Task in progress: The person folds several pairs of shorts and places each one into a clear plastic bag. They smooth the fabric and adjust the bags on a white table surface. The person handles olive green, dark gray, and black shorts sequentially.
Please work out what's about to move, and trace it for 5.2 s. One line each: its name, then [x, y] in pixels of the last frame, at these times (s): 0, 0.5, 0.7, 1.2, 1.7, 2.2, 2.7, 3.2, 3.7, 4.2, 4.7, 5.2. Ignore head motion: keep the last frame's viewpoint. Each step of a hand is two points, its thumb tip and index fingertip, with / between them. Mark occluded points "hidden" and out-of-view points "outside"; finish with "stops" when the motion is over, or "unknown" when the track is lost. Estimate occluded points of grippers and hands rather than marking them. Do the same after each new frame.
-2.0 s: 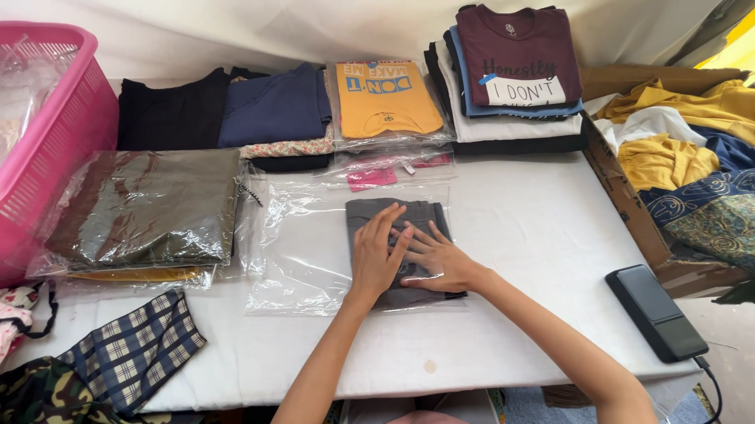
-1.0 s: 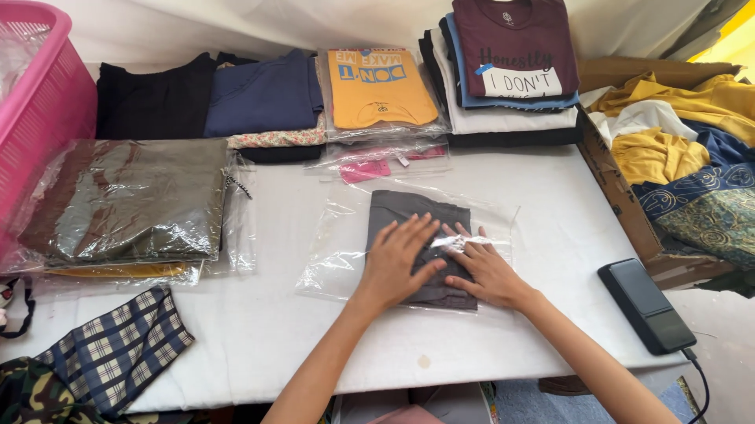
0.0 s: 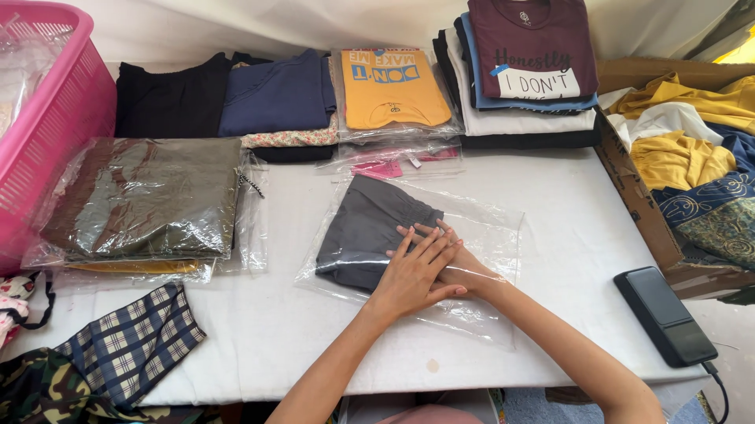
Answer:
dark gray folded shorts: [377, 239] [377, 234] [378, 234] [370, 235] [369, 235] [362, 236] [368, 239] [386, 238] [397, 237] [396, 240] [411, 233] [434, 216]
large clear plastic bag: [413, 256] [417, 250] [417, 248] [412, 251] [414, 256] [407, 255] [411, 256] [417, 286] [426, 288] [425, 289] [420, 251] [435, 216]
left hand: [465, 295]/[460, 240] [458, 270]/[454, 240] [453, 267]/[453, 242] [450, 263]/[452, 245] [452, 264]/[452, 245] [437, 251]/[432, 228] [419, 255]/[388, 215] [411, 271]/[409, 228] [351, 324]/[322, 296] [370, 318]/[321, 282] [351, 286]/[322, 255] [352, 234]/[337, 213]
right hand: [411, 291]/[390, 253] [373, 270]/[354, 239] [359, 275]/[331, 256] [346, 284]/[320, 270] [379, 264]/[362, 238] [422, 284]/[411, 237] [514, 237]/[512, 232] [455, 264]/[447, 237] [488, 240]/[486, 225] [481, 250]/[481, 249] [498, 229]/[494, 224] [525, 186]/[526, 178]

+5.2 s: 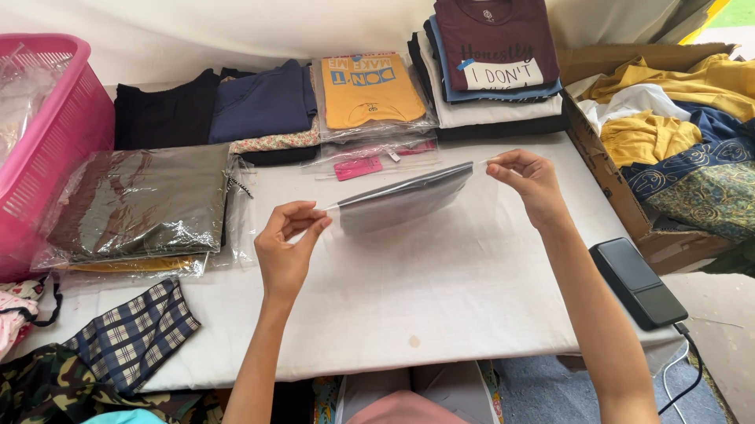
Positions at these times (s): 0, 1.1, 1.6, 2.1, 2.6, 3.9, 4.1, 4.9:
dark gray folded shorts: [403, 200] [406, 196] [416, 219] [411, 223] [411, 222] [413, 224] stops
large clear plastic bag: [403, 200] [406, 198] [416, 221] [411, 223] [411, 222] [413, 224] stops
left hand: [329, 222]/[313, 203] [335, 233]/[342, 233] [361, 262]/[362, 244] [412, 247]/[388, 202] [411, 247]/[386, 204] [411, 247]/[386, 207] [412, 247]/[386, 206] [385, 219]/[357, 197]
right hand: [490, 169]/[491, 163] [477, 207]/[484, 209] [499, 220]/[491, 221] [418, 231]/[419, 191] [418, 232]/[418, 193] [433, 216]/[433, 182] [429, 225]/[428, 193] [466, 191]/[461, 177]

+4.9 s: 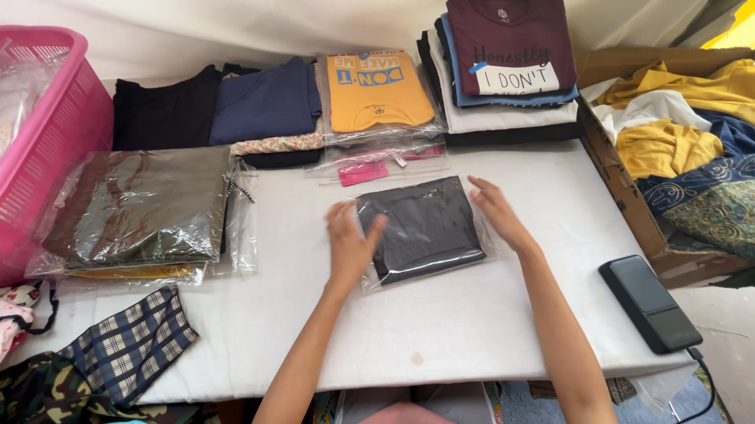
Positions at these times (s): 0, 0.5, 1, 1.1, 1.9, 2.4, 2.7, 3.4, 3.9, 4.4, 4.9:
dark gray folded shorts: [420, 228] [416, 235] [414, 236] [412, 235] [417, 222] [306, 171] [172, 173] [125, 209] [118, 211] [95, 215] [102, 215]
large clear plastic bag: [420, 231] [419, 237] [415, 240] [413, 237] [417, 225] [306, 171] [169, 180] [122, 213] [113, 215] [92, 217] [101, 219]
left hand: [386, 226]/[356, 201] [361, 221]/[331, 208] [369, 222]/[346, 210] [366, 220]/[343, 212] [377, 221]/[380, 217] [255, 195]/[256, 195] [127, 207]/[127, 204] [89, 230]/outside [201, 197]/[166, 179] [171, 193]/[142, 178] [254, 194]/[218, 168]
right hand: [470, 196]/[465, 181] [473, 201]/[477, 191] [458, 215]/[476, 189] [457, 216]/[477, 190] [469, 202]/[463, 199] [481, 186]/[460, 188] [477, 191]/[459, 191] [476, 197]/[460, 196] [475, 202]/[461, 198] [471, 202]/[457, 199] [444, 220]/[441, 211]

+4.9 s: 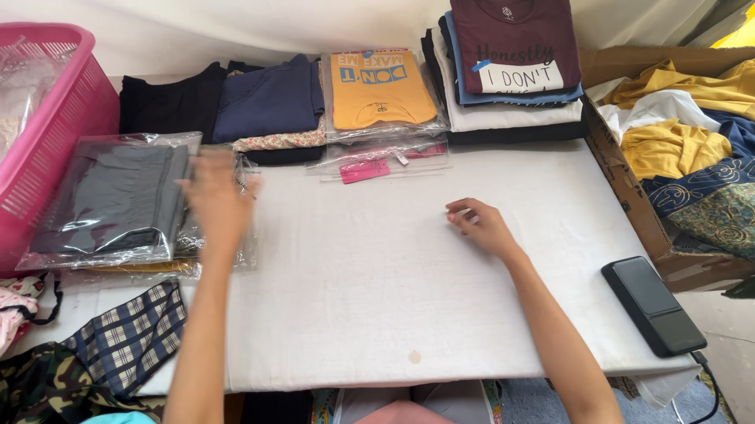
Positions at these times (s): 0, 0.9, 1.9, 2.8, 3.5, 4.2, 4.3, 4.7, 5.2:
black folded shorts: [170, 105] [170, 105] [170, 105] [171, 105] [168, 101] [199, 52] [227, 51] [362, 154] [430, 228]
left hand: [263, 186]/[229, 159] [443, 418]/[451, 408] [237, 145]/[205, 143] [208, 151]/[203, 147] [195, 155]/[179, 133] [139, 33]/[142, 33] [172, 23]/[163, 22] [371, 94]/[349, 93] [362, 179]/[353, 170]
right hand: [450, 216]/[447, 207] [407, 216]/[418, 202] [364, 248]/[377, 206] [364, 246]/[376, 204] [365, 248]/[377, 206] [365, 244]/[378, 203] [367, 244]/[381, 203] [411, 223]/[421, 180] [490, 216]/[483, 208]

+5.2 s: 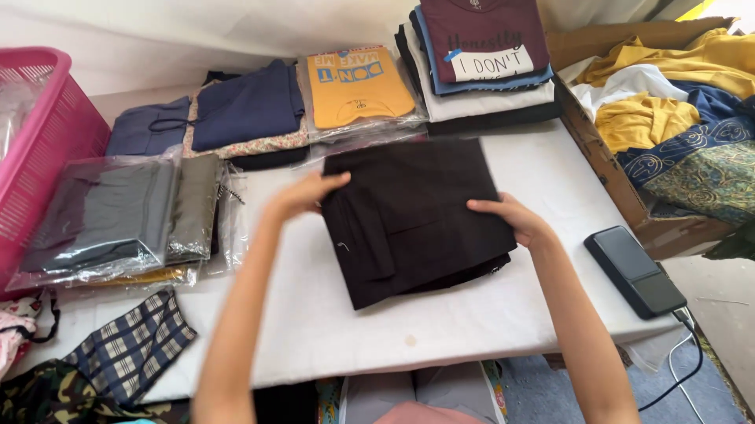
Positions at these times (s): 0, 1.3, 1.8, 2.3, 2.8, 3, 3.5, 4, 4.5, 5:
black folded shorts: [415, 219] [415, 243] [415, 243] [420, 240] [411, 233] stops
left hand: [347, 178]/[338, 171] [396, 242]/[382, 206] [379, 227]/[351, 197] [350, 214]/[341, 193] [393, 238]/[367, 198] [395, 242]/[370, 203] [266, 192]/[240, 168] outside [12, 170]/[6, 159] unknown
right hand: [473, 204]/[467, 198] [420, 230]/[430, 195] [436, 210]/[439, 183] [450, 198]/[455, 180] [415, 211]/[426, 174] [416, 212]/[426, 179] [372, 233]/[376, 198] stops

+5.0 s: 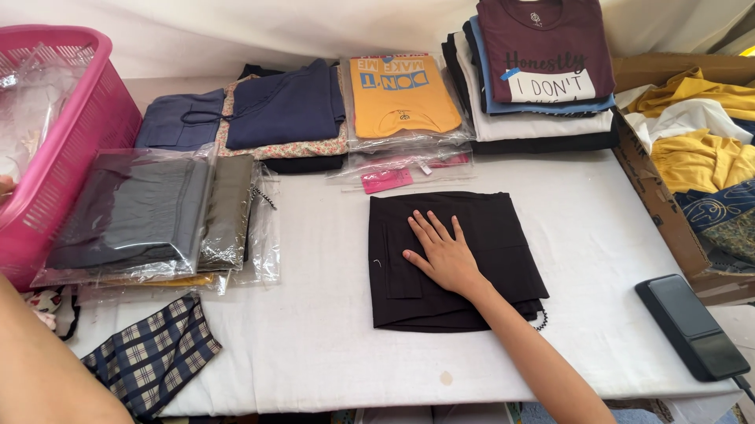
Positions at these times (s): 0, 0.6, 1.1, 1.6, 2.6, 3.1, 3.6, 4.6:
clear plastic bag with round sticker: hidden [123, 141] [426, 209] [441, 216] [71, 88] [124, 118] stops
right hand: [406, 256]/[413, 218] [402, 253]/[410, 217] [477, 200]/[496, 181] [505, 197]/[515, 183] [409, 261]/[408, 229] [415, 258]/[413, 233] [413, 256]/[410, 235] [436, 233]/[438, 205]

